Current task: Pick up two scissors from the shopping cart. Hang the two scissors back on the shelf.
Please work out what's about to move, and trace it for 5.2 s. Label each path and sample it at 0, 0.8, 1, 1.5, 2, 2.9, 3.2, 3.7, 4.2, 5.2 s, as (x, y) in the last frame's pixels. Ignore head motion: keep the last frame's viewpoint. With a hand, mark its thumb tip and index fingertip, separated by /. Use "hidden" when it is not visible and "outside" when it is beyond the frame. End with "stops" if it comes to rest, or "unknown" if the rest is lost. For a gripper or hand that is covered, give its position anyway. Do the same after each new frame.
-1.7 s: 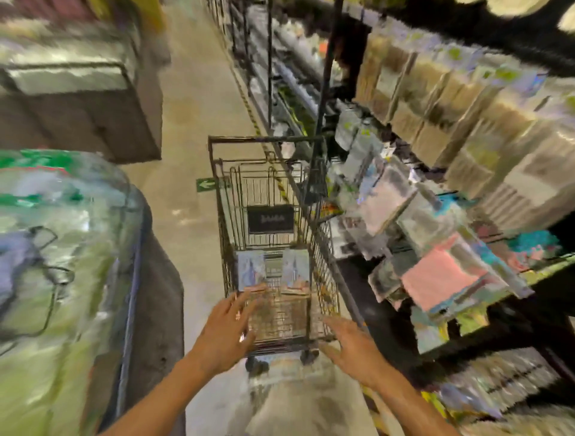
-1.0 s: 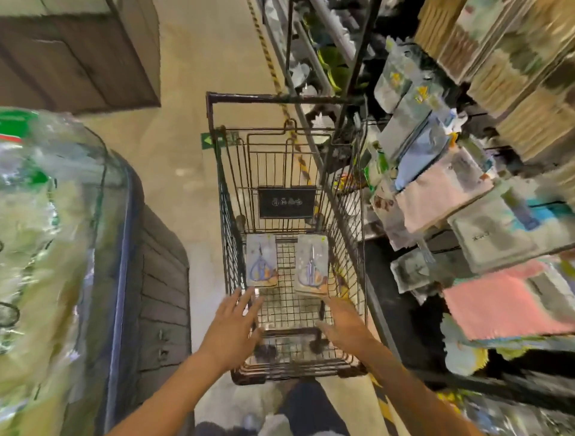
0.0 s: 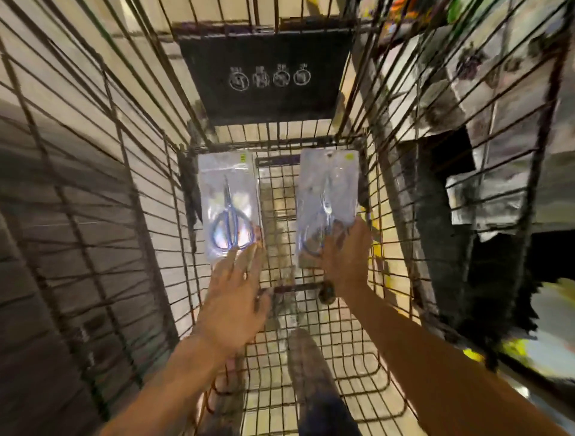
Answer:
packaged blue-handled scissors: (327, 209) (299, 228) (287, 241) (240, 238) (243, 231) outside hidden hidden hidden hidden
packaged blue-handled scissors: hidden (337, 202) (337, 202) (330, 209) (324, 211) hidden hidden hidden hidden hidden
left hand: (270, 292)/(259, 258) (282, 255)/(259, 216) (270, 264)/(251, 217) (235, 262)/(208, 209) (239, 261)/(208, 204) unknown
right hand: (324, 222)/(347, 220) (314, 256)/(321, 235) (305, 278)/(307, 255) (319, 234)/(346, 227) (313, 237)/(358, 217) outside unknown

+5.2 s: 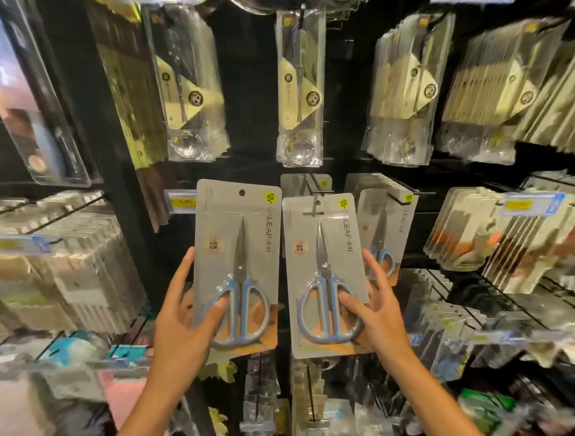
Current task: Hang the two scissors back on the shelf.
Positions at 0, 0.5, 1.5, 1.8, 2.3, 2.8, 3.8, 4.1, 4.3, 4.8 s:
packaged blue-handled scissors: (238, 271) (236, 261) (239, 250) (250, 258) (293, 278) (311, 270) (298, 233) (295, 226) (298, 232) (298, 232)
packaged blue-handled scissors: (324, 274) (316, 250) (312, 214) (312, 214) (312, 214) (312, 214) hidden hidden hidden hidden
left hand: (227, 302)/(191, 249) (233, 284)/(200, 236) (238, 273)/(206, 226) (251, 281)/(213, 234) (285, 298)/(258, 240) (306, 288)/(276, 231) (309, 246)/(283, 208) (307, 255)/(284, 219) (279, 308)/(268, 272) outside
right hand: (342, 295)/(362, 252) (328, 269)/(348, 233) (298, 262)/(310, 234) (294, 275)/(299, 232) (326, 295)/(333, 256) (344, 286)/(352, 248) (314, 253)/(338, 217) (307, 258)/(332, 229) (291, 307)/(295, 280) outside

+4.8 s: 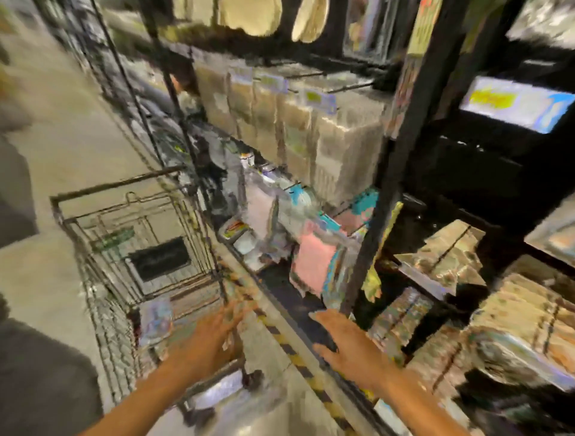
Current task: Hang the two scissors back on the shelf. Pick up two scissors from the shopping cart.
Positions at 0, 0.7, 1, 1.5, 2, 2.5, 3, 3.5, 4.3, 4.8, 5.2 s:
packaged blue-handled scissors: (156, 321) (156, 321) (156, 321) (156, 321) (156, 321) (154, 323) (162, 316) (190, 300) (192, 302) (160, 279) (154, 269)
packaged blue-handled scissors: hidden hidden hidden hidden hidden hidden (142, 321) (153, 316) (155, 313) (98, 280) (59, 270)
left hand: (240, 343)/(243, 313) (67, 423)/(70, 424) (83, 383)/(82, 360) (143, 334)/(135, 325) (155, 338)/(148, 340) (154, 345)/(143, 337) (157, 336)/(148, 334) (163, 328)/(141, 328) (157, 329)/(152, 317) (100, 293)/(80, 278) (61, 293)/(39, 258)
right hand: (311, 341)/(309, 310) (151, 373)/(159, 349) (153, 342)/(156, 325) (177, 305)/(184, 302) (173, 325)/(176, 318) (156, 336)/(168, 324) (170, 319)/(171, 314) (196, 309)/(195, 302) (197, 309)/(198, 302) (165, 293)/(164, 278) (151, 297)/(164, 268)

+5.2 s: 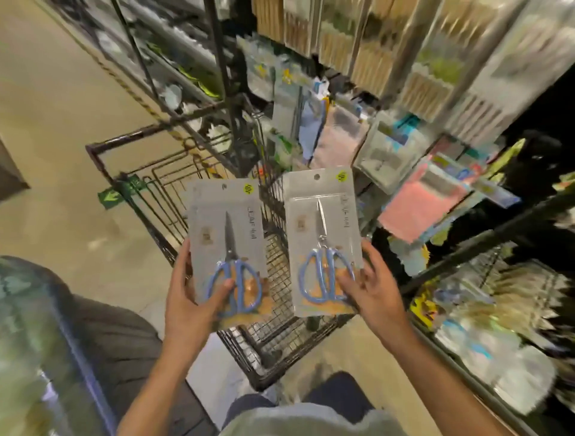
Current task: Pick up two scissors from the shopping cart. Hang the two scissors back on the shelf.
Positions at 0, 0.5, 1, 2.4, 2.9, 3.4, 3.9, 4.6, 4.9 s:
packaged blue-handled scissors: (323, 241) outside hidden outside outside outside outside outside outside
packaged blue-handled scissors: (229, 253) (477, 235) outside outside outside outside outside outside outside
left hand: (232, 280)/(190, 236) (445, 267)/(425, 198) outside outside outside outside outside outside outside
right hand: (340, 277)/(352, 242) outside outside outside outside outside outside outside outside

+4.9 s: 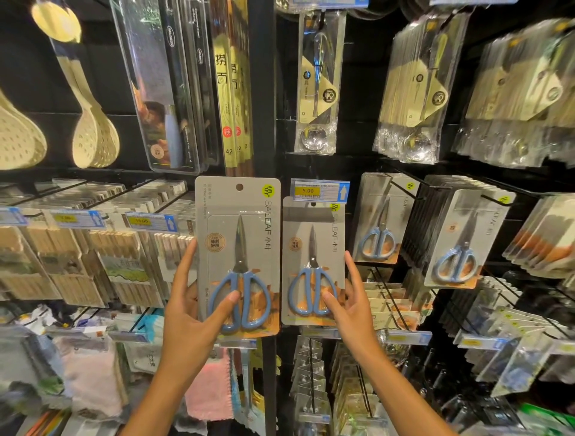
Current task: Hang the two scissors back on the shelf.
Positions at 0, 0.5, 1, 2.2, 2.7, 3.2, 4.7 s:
packaged blue-handled scissors: (314, 261) (314, 257) (312, 248) (312, 215) (313, 176) stops
packaged blue-handled scissors: (238, 258) (237, 262) (230, 260) (250, 225) (249, 237) (299, 263) (313, 251)
left hand: (237, 294)/(194, 238) (235, 297)/(192, 241) (233, 295)/(189, 238) (244, 275)/(208, 223) (249, 285)/(209, 234) (276, 282)/(250, 237) (278, 201)/(262, 161)
right hand: (325, 290)/(347, 253) (324, 287)/(347, 250) (322, 278)/(346, 241) (318, 239)/(337, 214) (302, 263)/(319, 234) (316, 311)/(339, 268) (320, 277)/(337, 242)

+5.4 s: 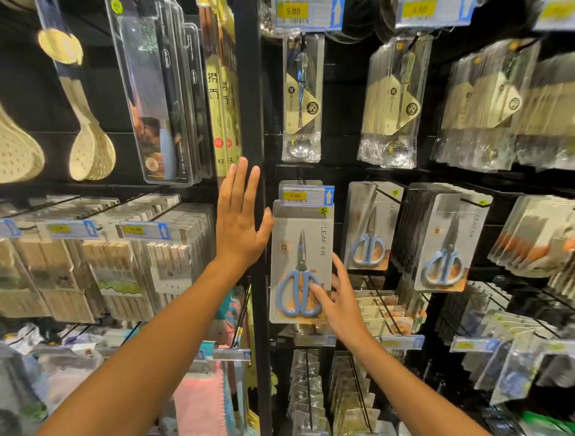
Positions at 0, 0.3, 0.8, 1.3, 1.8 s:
packaged blue-handled scissors: (301, 263) (302, 248) (302, 238) (301, 222) (300, 212)
right hand: (312, 283)/(330, 250) (312, 270)/(330, 238) (310, 260)/(325, 232) (307, 245)/(320, 224) (309, 254)/(327, 236)

